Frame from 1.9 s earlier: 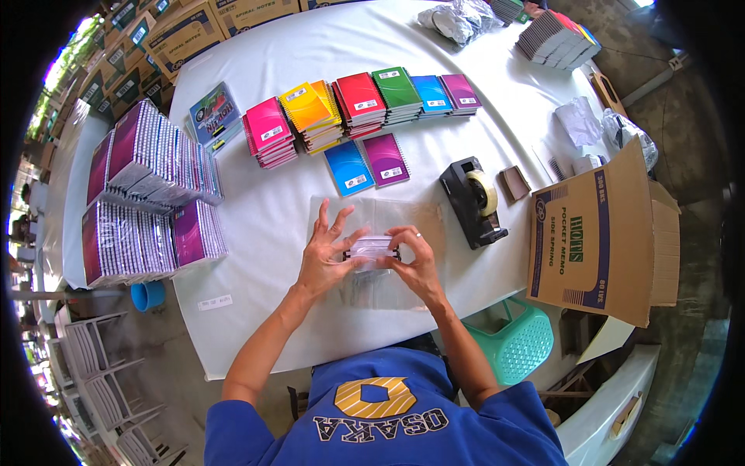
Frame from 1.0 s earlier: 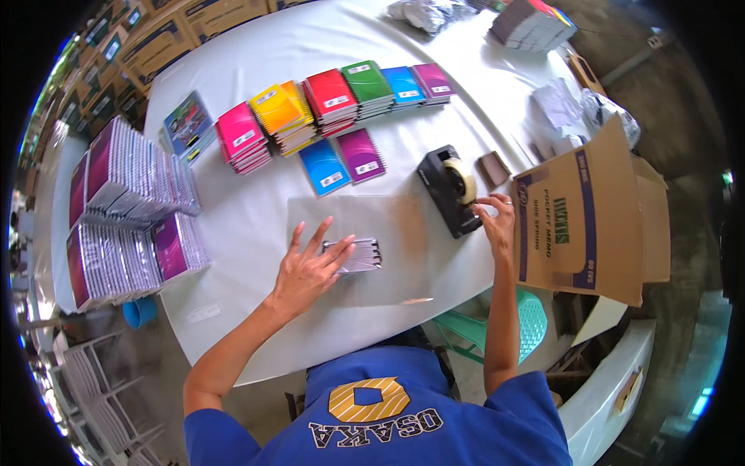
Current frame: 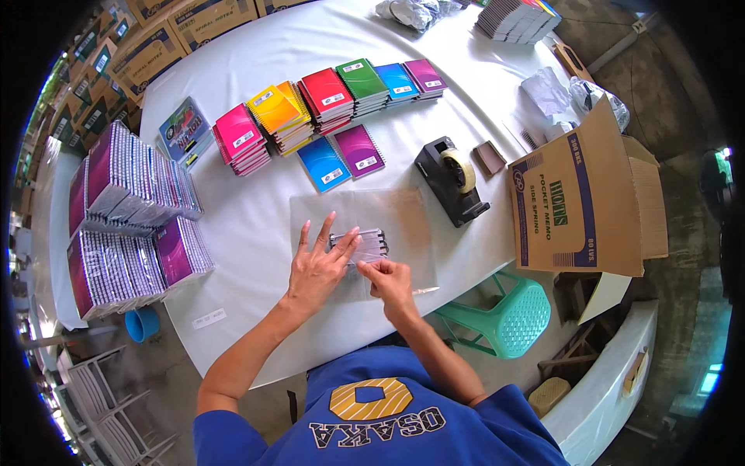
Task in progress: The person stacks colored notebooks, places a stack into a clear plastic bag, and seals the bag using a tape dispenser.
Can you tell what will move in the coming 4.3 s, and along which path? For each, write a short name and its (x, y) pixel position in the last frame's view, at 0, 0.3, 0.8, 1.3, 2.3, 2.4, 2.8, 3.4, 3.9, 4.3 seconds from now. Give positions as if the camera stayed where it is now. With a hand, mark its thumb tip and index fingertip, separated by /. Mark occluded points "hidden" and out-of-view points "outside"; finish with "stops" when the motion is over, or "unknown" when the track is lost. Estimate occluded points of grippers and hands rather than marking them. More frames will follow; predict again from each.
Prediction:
left hand: (342, 269)/(359, 239) (354, 264)/(360, 229) (303, 232)/(267, 201) (368, 266)/(330, 209) (338, 275)/(329, 251) (347, 273)/(340, 249) (353, 263)/(357, 244) (360, 236)/(350, 191) (354, 254)/(360, 223) (345, 266)/(363, 234)
right hand: (360, 264)/(364, 273) (363, 265)/(366, 276) (316, 272)/(313, 257) (379, 260)/(368, 216) (403, 249)/(396, 229) (391, 257)/(382, 234) (379, 258)/(370, 239) (371, 237)/(368, 212) (377, 240)/(364, 231) (401, 258)/(384, 240)

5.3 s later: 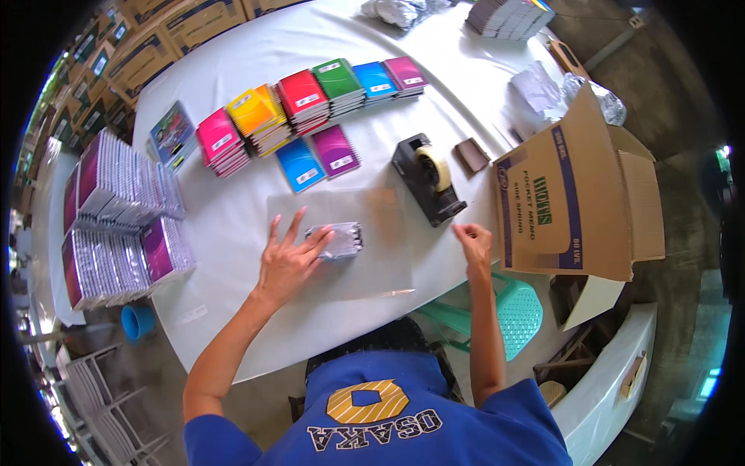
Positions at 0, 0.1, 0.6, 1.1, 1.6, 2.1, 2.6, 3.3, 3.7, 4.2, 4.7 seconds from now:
plastic-wrapped notebook bundle with purple cover: (336, 240) (336, 240) (339, 242) (344, 265) (155, 242) (142, 248) stops
clear plastic wrapping sheet: hidden hidden hidden (316, 245) (316, 245) (316, 245) (316, 245) (344, 242) (341, 250) (350, 259) (350, 259)
left hand: (316, 262)/(331, 234) (318, 260)/(332, 234) (333, 256)/(340, 218) (344, 296)/(355, 263) (204, 383)/(184, 380) (241, 387)/(220, 386) (275, 381)/(250, 379) (320, 280)/(320, 258) (318, 287)/(312, 262) (299, 248)/(298, 216) (353, 121)/(356, 116)
right hand: (443, 227)/(446, 230) (392, 238)/(391, 244) (344, 257)/(346, 269) (367, 244)/(353, 254) (164, 231)/(177, 208) (186, 222)/(184, 200) (338, 226)/(337, 217) (399, 252)/(393, 233) (394, 181)/(386, 174) (398, 85)/(419, 79) (347, 104)/(337, 100)

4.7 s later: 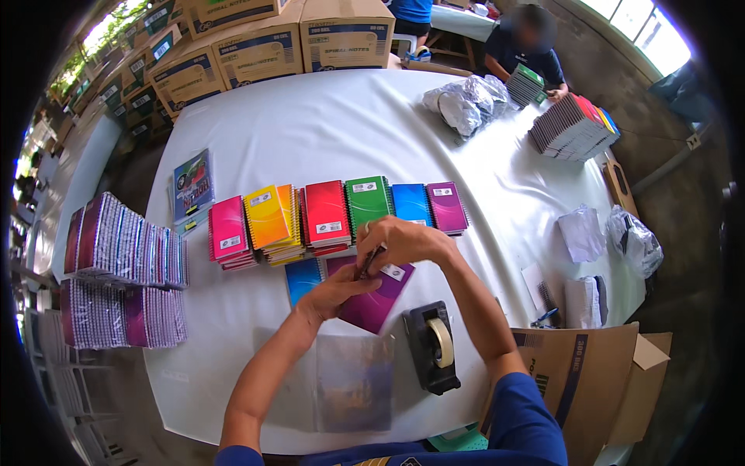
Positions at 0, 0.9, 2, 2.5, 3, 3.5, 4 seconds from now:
stack of mixed-color spiral notebooks: (372, 291) (328, 306) (276, 320) (248, 316) (253, 312) (299, 305) (304, 279)
pink spiral notebook: (228, 227) (228, 227) (228, 227) (228, 227) (229, 280) (300, 305) (308, 300)
left hand: (371, 282)/(380, 265) (294, 297)/(319, 282) (252, 318)/(271, 305) (224, 317)/(245, 301) (220, 305)/(246, 295) (270, 299)/(294, 290) (283, 291)/(301, 276)
right hand: (372, 257)/(362, 246) (312, 237)/(314, 226) (287, 232)/(273, 215) (239, 267)/(230, 261) (219, 260)/(208, 260) (395, 202)/(418, 195) (335, 240)/(334, 222)

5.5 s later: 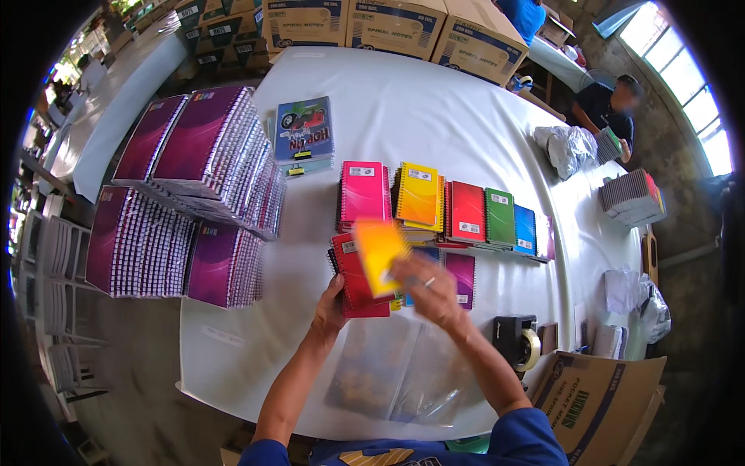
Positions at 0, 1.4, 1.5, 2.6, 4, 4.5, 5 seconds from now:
stack of mixed-color spiral notebooks: (362, 280) (465, 293) (447, 292) (409, 365) stops
yellow spiral notebook: (383, 256) (473, 304) (455, 300) hidden hidden hidden hidden
left hand: (337, 274)/(358, 262) (433, 300)/(443, 285) (432, 301)/(440, 284) (396, 383)/(394, 333) (391, 363)/(385, 337) (390, 360)/(385, 333) (356, 364)/(370, 349)
right hand: (405, 277)/(398, 265) (531, 239)/(543, 233) (537, 243)/(546, 233) (396, 386)/(420, 354) (409, 371)/(429, 355) (410, 367)/(425, 355) (449, 393)/(460, 395)

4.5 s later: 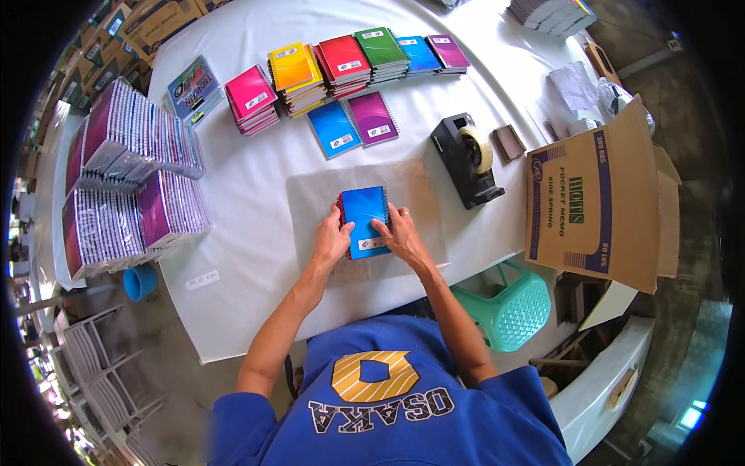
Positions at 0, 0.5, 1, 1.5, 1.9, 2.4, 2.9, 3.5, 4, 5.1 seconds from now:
clear plastic wrapping sheet: (365, 227) (361, 225) (366, 225) (362, 223) (360, 225) (360, 226) (354, 227) (347, 233) (365, 222) (362, 226)
left hand: (351, 223)/(335, 201) (324, 243)/(327, 221) (332, 234)/(333, 207) (365, 215)/(337, 190) (364, 215)/(339, 194) (355, 217)/(331, 194) (323, 277)/(306, 250) (319, 269)/(289, 261) (352, 278)/(365, 256) (351, 224)/(375, 200)
right hand: (373, 220)/(385, 204) (435, 236)/(447, 234) (443, 239)/(444, 236) (365, 259)/(363, 251) (403, 242)/(392, 232) (397, 245)/(380, 234) (389, 243)/(369, 239) (381, 244)/(368, 241) (359, 237)/(361, 234) (353, 242)/(360, 236)

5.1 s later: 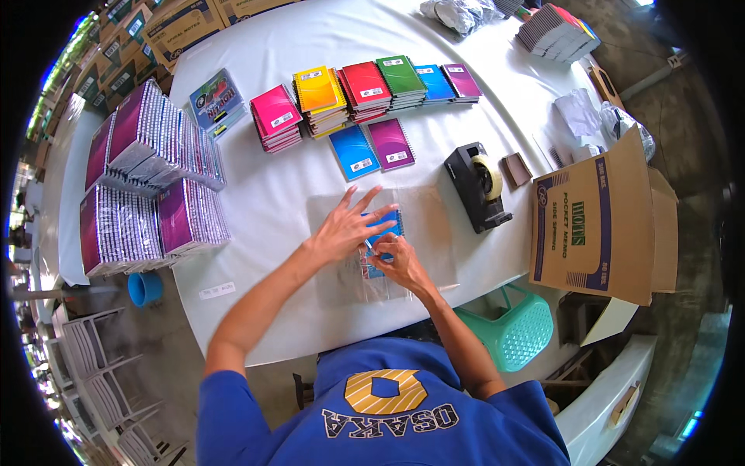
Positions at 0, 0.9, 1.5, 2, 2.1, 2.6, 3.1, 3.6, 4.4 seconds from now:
left hand: (368, 245)/(392, 223) (372, 240)/(388, 233) (371, 232)/(407, 191) (366, 237)/(404, 190) (365, 241)/(402, 190) (373, 238)/(406, 184) (371, 238)/(405, 183) (358, 198)/(346, 168) (366, 250)/(349, 225)
right hand: (369, 262)/(375, 256) (405, 267)/(379, 254) (441, 243)/(430, 233) (500, 219)/(496, 221) (503, 228)/(499, 230) (393, 245)/(401, 240) (385, 254)/(406, 242) (384, 249)/(403, 219) (384, 253)/(398, 219)

